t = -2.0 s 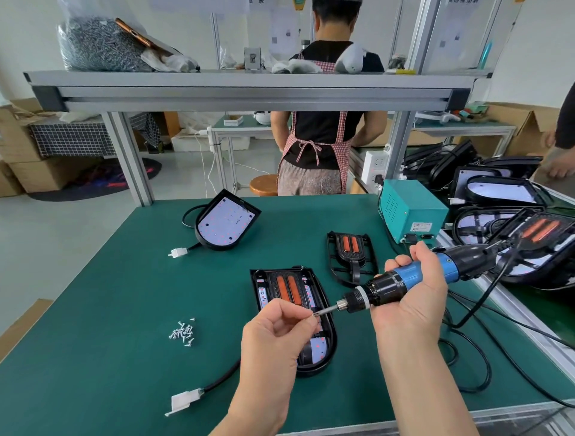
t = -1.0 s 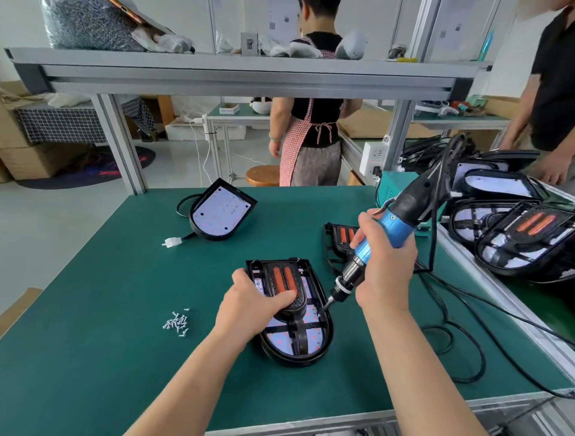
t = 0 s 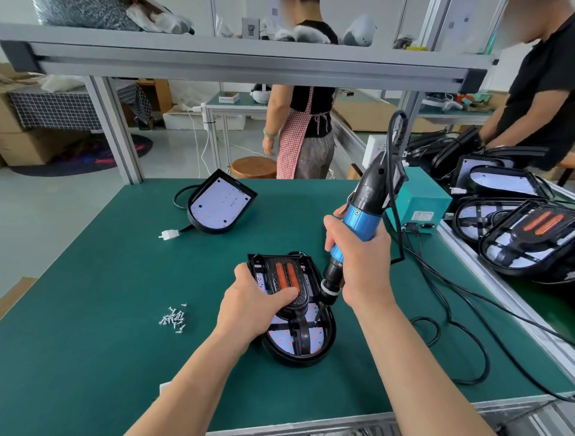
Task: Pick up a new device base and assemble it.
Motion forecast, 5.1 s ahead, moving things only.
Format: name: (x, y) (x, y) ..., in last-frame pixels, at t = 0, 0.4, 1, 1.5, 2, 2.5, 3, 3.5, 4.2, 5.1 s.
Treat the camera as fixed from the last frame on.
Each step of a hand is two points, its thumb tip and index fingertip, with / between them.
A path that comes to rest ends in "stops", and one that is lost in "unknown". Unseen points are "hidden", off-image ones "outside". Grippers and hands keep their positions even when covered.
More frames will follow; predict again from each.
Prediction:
blue and black electric screwdriver: (359, 225) (354, 225) (388, 223) (386, 253) (389, 255) (402, 244) (405, 248) (401, 259) (375, 230) (381, 220)
left hand: (294, 285)/(259, 275) (294, 285)/(260, 271) (297, 282)/(263, 275) (173, 300)/(178, 297) (184, 286)/(184, 289) (289, 315)/(287, 298) (294, 315)/(294, 298) (287, 316)/(297, 302) (241, 283)/(246, 278) (281, 311)/(283, 322)
right hand: (326, 220)/(336, 219) (320, 225)/(334, 226) (358, 206)/(367, 201) (385, 217)/(392, 224) (392, 216)/(398, 225) (405, 203)/(407, 209) (409, 209)/(410, 215) (402, 224)/(405, 232) (355, 201)/(365, 208) (362, 193)/(370, 198)

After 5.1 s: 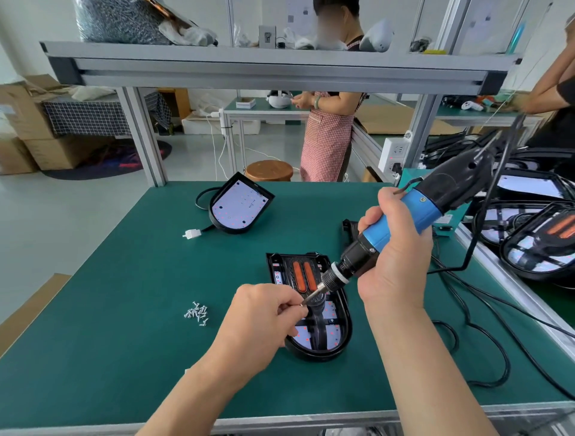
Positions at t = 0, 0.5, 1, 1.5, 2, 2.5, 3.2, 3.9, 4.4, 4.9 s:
blue and black electric screwdriver: (399, 220) (388, 220) (354, 219) (339, 217) (320, 218) (346, 203) (387, 227) (400, 234) (415, 214) (416, 214)
small silver screw: (303, 304) (296, 307) (293, 316) (291, 319) hidden hidden hidden hidden hidden hidden
left hand: (299, 307)/(301, 318) (287, 288)/(277, 277) (300, 271)/(273, 285) (301, 272)/(280, 274) (297, 277)/(281, 274) (302, 273)/(285, 274) (183, 301)/(198, 297) (231, 275)/(238, 264) (297, 277)/(301, 271) (306, 284)/(307, 275)
right hand: (380, 194)/(388, 199) (365, 195)/(374, 202) (322, 207)/(332, 208) (307, 209)/(317, 209) (284, 220)/(298, 223) (309, 202)/(311, 187) (375, 193)/(384, 199) (391, 200)/(398, 208) (416, 172)/(421, 179) (416, 173)/(421, 180)

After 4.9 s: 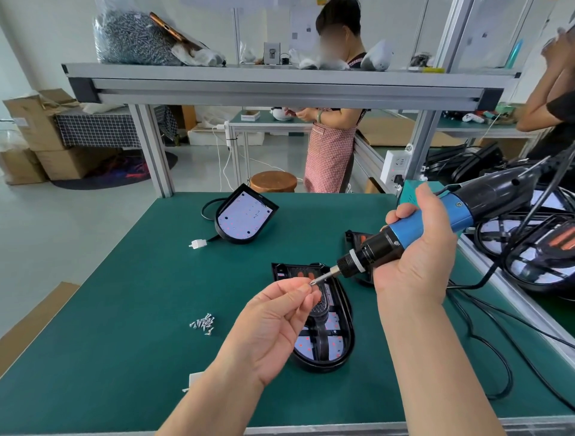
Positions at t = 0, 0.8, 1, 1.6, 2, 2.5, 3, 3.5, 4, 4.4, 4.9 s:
blue and black electric screwdriver: (416, 227) (404, 211) (378, 196) (332, 190) (327, 191) (316, 195) (301, 199) (396, 198) (436, 281) (420, 285) (413, 283)
small silver screw: (312, 283) (304, 273) (296, 267) (285, 268) (285, 271) hidden hidden hidden hidden hidden hidden
left hand: (310, 294)/(311, 285) (299, 286)/(266, 252) (312, 290)/(270, 272) (312, 286)/(292, 278) (311, 286)/(291, 277) (311, 285)/(288, 275) (314, 286)/(289, 276) (313, 289)/(291, 278) (312, 289)/(294, 284) (311, 286)/(285, 282) (312, 282)/(288, 267)
right hand: (415, 187)/(420, 194) (389, 185)/(398, 191) (358, 177)/(368, 180) (308, 180)/(321, 185) (302, 183)/(314, 186) (291, 192)/(302, 194) (272, 195)/(279, 186) (373, 174)/(385, 181) (431, 250)/(428, 263) (399, 277)/(425, 281) (392, 287)/(423, 279)

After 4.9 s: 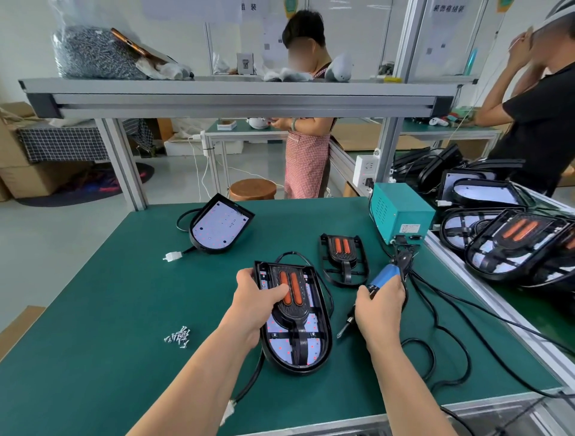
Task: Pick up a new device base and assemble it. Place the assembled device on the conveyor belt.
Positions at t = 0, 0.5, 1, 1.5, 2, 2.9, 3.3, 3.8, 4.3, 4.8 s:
assembled black device with orange strips: (294, 314) (310, 293) (326, 288) (336, 280) (442, 244) outside outside outside (518, 284) (518, 284)
left hand: (287, 286)/(263, 273) (294, 259)/(290, 254) (305, 251)/(309, 251) (306, 243)/(312, 248) (300, 290)/(309, 294) (302, 296)/(315, 295) (301, 297)/(313, 299) stops
right hand: (365, 286)/(393, 276) (332, 272)/(313, 263) (331, 299)/(300, 285) (339, 302)/(322, 278) (434, 270)/(435, 246) (563, 300)/outside (556, 276)/outside (540, 279)/(551, 279) (458, 262)/(470, 248) (329, 272)/(333, 256)

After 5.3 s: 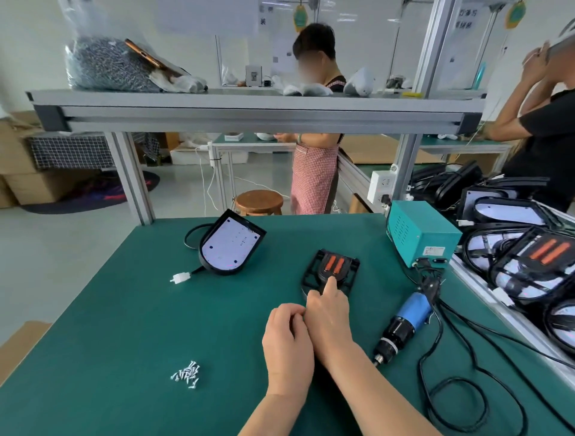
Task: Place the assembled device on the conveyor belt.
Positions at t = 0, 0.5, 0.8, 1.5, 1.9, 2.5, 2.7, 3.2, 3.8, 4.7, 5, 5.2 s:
black device base with white panel and cable: (230, 243) (230, 243) (232, 241) (231, 245) (257, 257) (289, 280) (290, 286) (294, 301) (298, 297) (299, 301) (297, 304) (297, 308)
black cover frame with orange strips: (331, 274) (329, 273) (328, 271) (326, 269) (324, 268) (320, 250) (316, 249) (312, 276) (305, 284) (300, 292) (298, 296) (298, 299)
left hand: (294, 317)/(309, 315) (294, 310)/(293, 305) (232, 252)/(211, 242) (225, 252)/(211, 250) (248, 265)/(239, 267) (279, 298)/(276, 260) (284, 296)/(277, 266) (271, 299)/(288, 300) (278, 297)/(280, 301) (283, 307)/(264, 283) (267, 305)/(272, 297) (265, 309)/(271, 300)
right hand: (315, 300)/(313, 303) (304, 314)/(310, 303) (306, 308)/(310, 282) (302, 322)/(309, 298) (318, 301)/(309, 289) (316, 290)/(315, 288) (313, 291)/(313, 290) (317, 325)/(317, 321) (308, 337)/(305, 327) (310, 319)/(321, 288) (313, 321)/(312, 317) (319, 327)/(314, 308)

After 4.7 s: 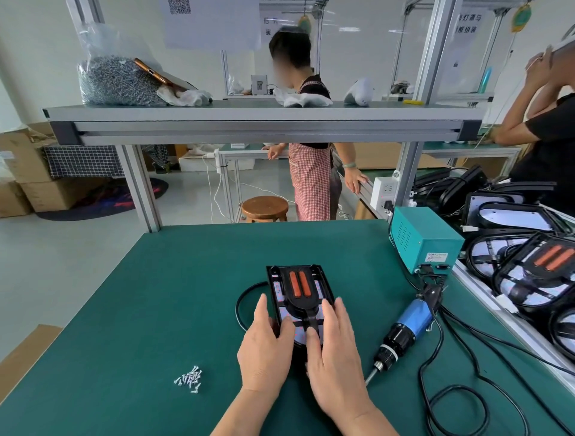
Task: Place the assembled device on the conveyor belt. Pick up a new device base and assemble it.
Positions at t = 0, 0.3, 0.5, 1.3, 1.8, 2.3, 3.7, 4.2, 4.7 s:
blue and black electric screwdriver: (414, 318) (414, 318) (414, 318) (414, 318) (414, 318) (414, 318) (425, 319) (434, 270) (435, 264)
black device base with white panel and cable: (301, 307) (298, 311) (298, 314) (305, 322) (299, 333) (299, 343) (315, 346) stops
black cover frame with orange strips: (301, 298) (299, 303) (299, 306) (306, 314) (300, 324) (301, 333) (315, 333) stops
left hand: (284, 313)/(266, 290) (269, 311)/(275, 304) (267, 315)/(273, 306) (207, 345)/(211, 351) (190, 365)/(195, 367) (259, 320)/(263, 313) (275, 318)/(283, 316) (313, 322)/(322, 322) (320, 320)/(328, 315)
right hand: (311, 326)/(322, 294) (314, 327)/(313, 323) (320, 333)/(315, 315) (327, 341)/(299, 316) (324, 345)/(295, 329) (321, 361)/(294, 341) (419, 296)/(410, 305) (422, 238)/(427, 246) (425, 231)/(434, 239)

